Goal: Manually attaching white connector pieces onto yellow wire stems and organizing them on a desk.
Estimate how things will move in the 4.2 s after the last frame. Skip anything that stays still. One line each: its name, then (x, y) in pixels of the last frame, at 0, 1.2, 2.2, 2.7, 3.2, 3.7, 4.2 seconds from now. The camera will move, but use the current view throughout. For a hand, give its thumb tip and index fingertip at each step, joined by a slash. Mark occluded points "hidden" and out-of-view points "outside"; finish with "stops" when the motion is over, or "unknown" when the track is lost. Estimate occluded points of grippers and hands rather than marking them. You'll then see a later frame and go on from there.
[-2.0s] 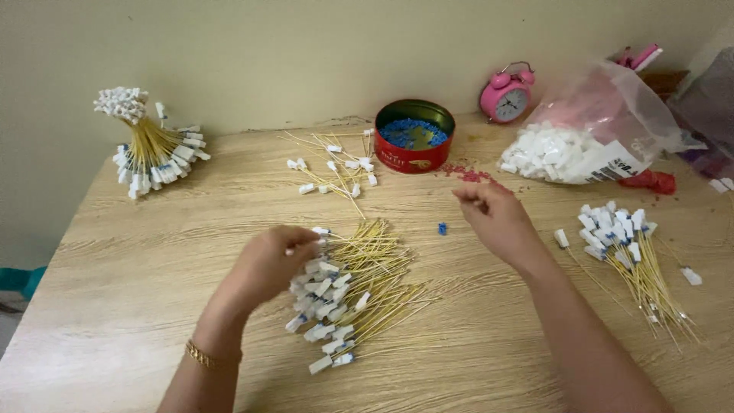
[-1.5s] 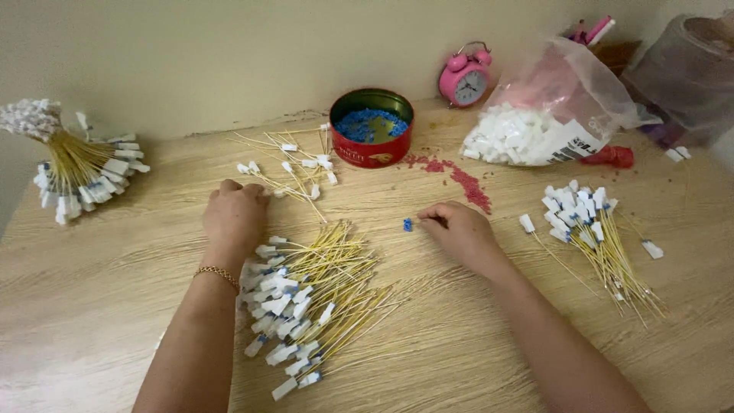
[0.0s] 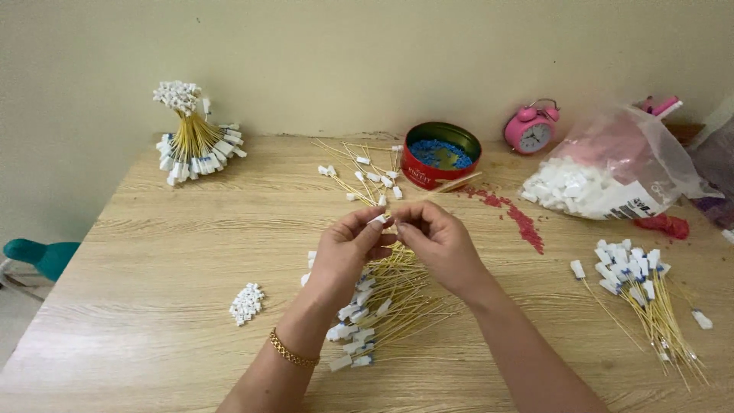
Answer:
white connector with yellow and white wires: (388, 216) (383, 221) (342, 228) (342, 228) (342, 228) hidden hidden
white connector with yellow and white wires: (352, 197) (352, 197) (352, 197) (351, 185) (352, 168) (382, 188) (385, 208)
left hand: (378, 223)/(386, 211) (386, 228)/(388, 221) (340, 208)/(338, 201) (350, 173)/(359, 168) (353, 168)/(347, 166) (366, 196)/(369, 196) (386, 223)/(388, 206)
right hand: (401, 228)/(395, 217) (395, 230)/(383, 215) (457, 238)/(459, 235) (450, 242)/(453, 239) (469, 228)/(469, 220) (404, 221)/(395, 214) (396, 210)/(390, 205)

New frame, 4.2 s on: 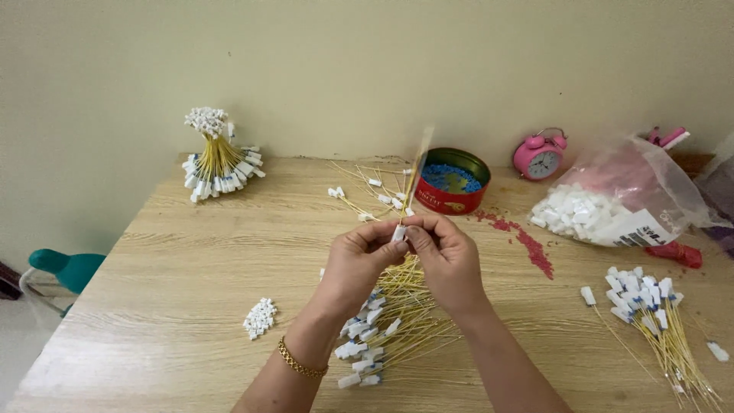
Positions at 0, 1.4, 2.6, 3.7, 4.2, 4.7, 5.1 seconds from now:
white connector with yellow and white wires: (401, 227) (361, 248) (352, 248) hidden hidden hidden hidden
white connector with yellow and white wires: (366, 217) (366, 217) (362, 209) (406, 217) (403, 222) (397, 222) (354, 251)
left hand: (403, 242)/(404, 226) (367, 248)/(369, 238) (362, 199)/(358, 202) (401, 228)/(406, 219) (401, 234)/(407, 223) (395, 227)/(401, 218) (357, 262)/(354, 256)
right hand: (413, 230)/(406, 225) (489, 246)/(485, 237) (470, 248)/(472, 245) (414, 226)/(410, 218) (407, 227)/(401, 220) (408, 236)/(395, 219) (480, 242)/(480, 236)

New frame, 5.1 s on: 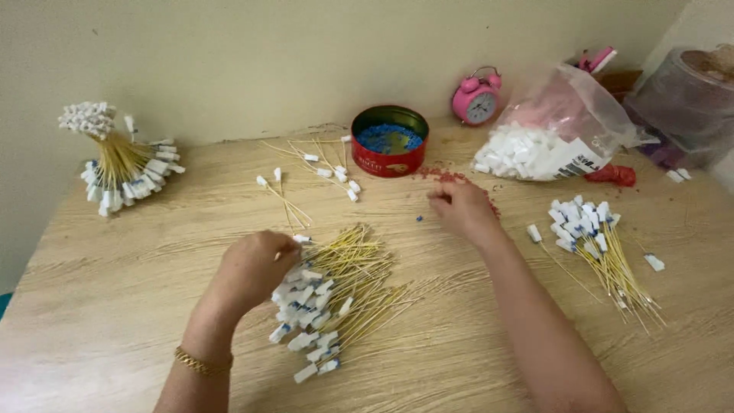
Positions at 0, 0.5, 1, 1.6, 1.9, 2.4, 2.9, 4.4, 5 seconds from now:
white connector with yellow and white wires: (263, 181) (265, 178) (270, 182) (325, 197) (335, 208) (334, 208) (305, 245) hidden hidden
white connector with yellow and white wires: (278, 176) (278, 176) (278, 176) (278, 176) (278, 176) (278, 176) (278, 176) (256, 210) (271, 214)
left hand: (300, 254)/(298, 247) (258, 190)/(258, 184) (260, 179)/(266, 177) (314, 212)/(319, 204) (323, 230)/(328, 216) (321, 229)/(326, 215) (298, 246)/(301, 239) (255, 217)/(255, 210) (276, 222)/(275, 213)
right hand: (431, 203)/(432, 196) (419, 209)/(423, 206) (424, 195)/(426, 186) (342, 205)/(334, 196) (333, 220)/(325, 213) (333, 224)/(322, 207) (347, 228)/(335, 221) (360, 149)/(352, 143) (375, 138)/(374, 134)

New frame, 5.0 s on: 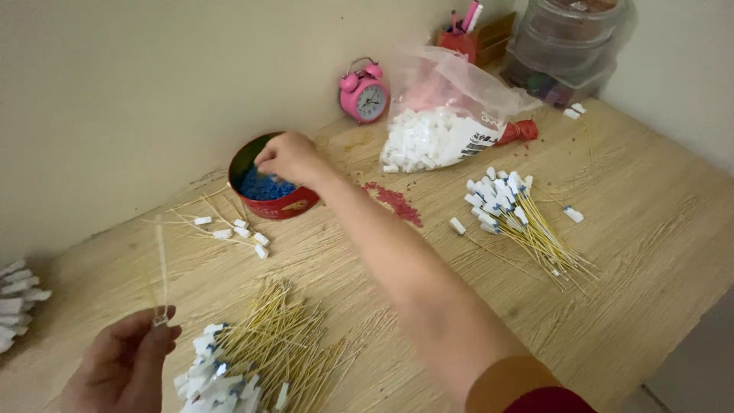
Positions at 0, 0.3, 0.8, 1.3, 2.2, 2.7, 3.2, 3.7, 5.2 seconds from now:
white connector with yellow and white wires: (159, 312) (181, 308) (205, 302) (208, 296) (242, 288) (250, 289) (245, 288) (219, 328) hidden
white connector with yellow and white wires: (222, 234) (222, 234) (222, 234) (222, 234) (222, 234) (222, 234) (222, 234) (222, 234) (187, 296)
pinch of small blue clips: (262, 170) (332, 216) (341, 250) (344, 250) stops
left hand: (159, 330)/(156, 318) (167, 332)/(163, 316) (188, 327)/(188, 314) (183, 329)/(183, 313) (202, 337)/(213, 316) (218, 329)/(224, 310) (217, 322)/(227, 302) (212, 353)/(222, 357) (172, 310)/(177, 299)
right hand: (260, 172)/(258, 166) (319, 211)/(319, 210) (335, 239)/(333, 235) (315, 248)/(318, 237) (224, 311)/(220, 303) (237, 303)/(229, 296) (223, 320)/(210, 306) (297, 314)/(284, 307) (304, 261)/(310, 253)

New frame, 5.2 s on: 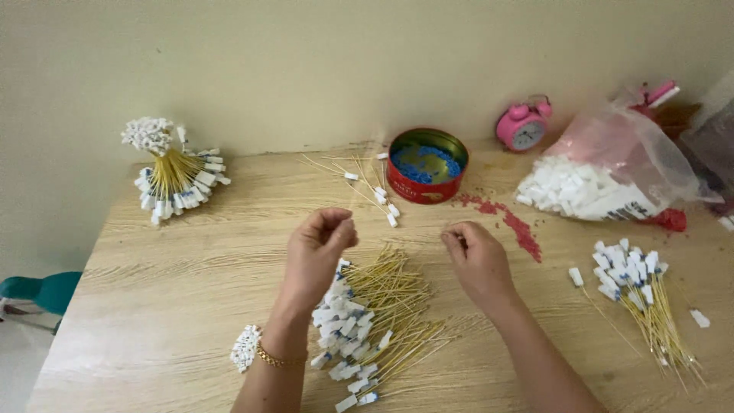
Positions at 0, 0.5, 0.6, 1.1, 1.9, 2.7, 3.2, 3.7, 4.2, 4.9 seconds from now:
white connector with yellow and white wires: (350, 220) (390, 228) (390, 229) (408, 231) (405, 229) (398, 232) (348, 268) (336, 262) (336, 262) hidden
white connector with yellow and white wires: (351, 176) (351, 176) (351, 176) (351, 176) (351, 176) (351, 176) (351, 176) (351, 176) (348, 175) (335, 188)
left hand: (349, 223)/(352, 218) (378, 237)/(385, 228) (384, 240)/(389, 228) (397, 244)/(402, 230) (398, 243)/(401, 231) (393, 244)/(399, 226) (349, 265)/(354, 262) (360, 181)/(347, 163) (359, 181)/(346, 176) (324, 207)/(323, 193)
right hand: (447, 237)/(452, 233) (399, 249)/(396, 239) (398, 249)/(397, 239) (415, 234)/(408, 226) (413, 233)/(408, 228) (406, 241)/(392, 227) (436, 266)/(427, 254) (488, 258)/(487, 253) (476, 262)/(480, 254) (449, 258)/(449, 249)

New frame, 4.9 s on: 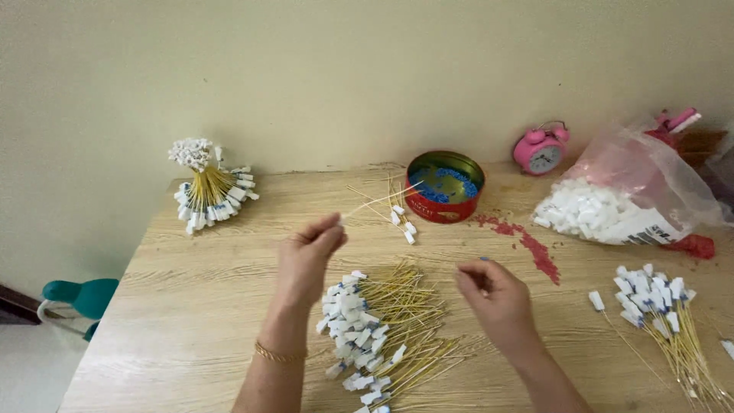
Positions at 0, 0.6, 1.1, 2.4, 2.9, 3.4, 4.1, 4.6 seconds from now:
white connector with yellow and white wires: (350, 213) (413, 246) (419, 251) (419, 254) (368, 278) (360, 283) (360, 283) hidden
white connector with yellow and white wires: hidden hidden hidden hidden (399, 222) (399, 222) (358, 214) (365, 240)
left hand: (339, 231)/(339, 218) (409, 259)/(407, 240) (414, 260)/(418, 250) (419, 265)/(421, 248) (372, 281)/(373, 273) (400, 235)/(387, 222) (357, 218)/(350, 211) (356, 248)/(355, 244)
right hand: (457, 281)/(457, 272) (430, 245)/(426, 237) (429, 245)/(425, 240) (425, 260)/(418, 245) (466, 285)/(460, 272) (497, 294)/(496, 283) (485, 290)/(492, 288) (475, 284)/(483, 277)

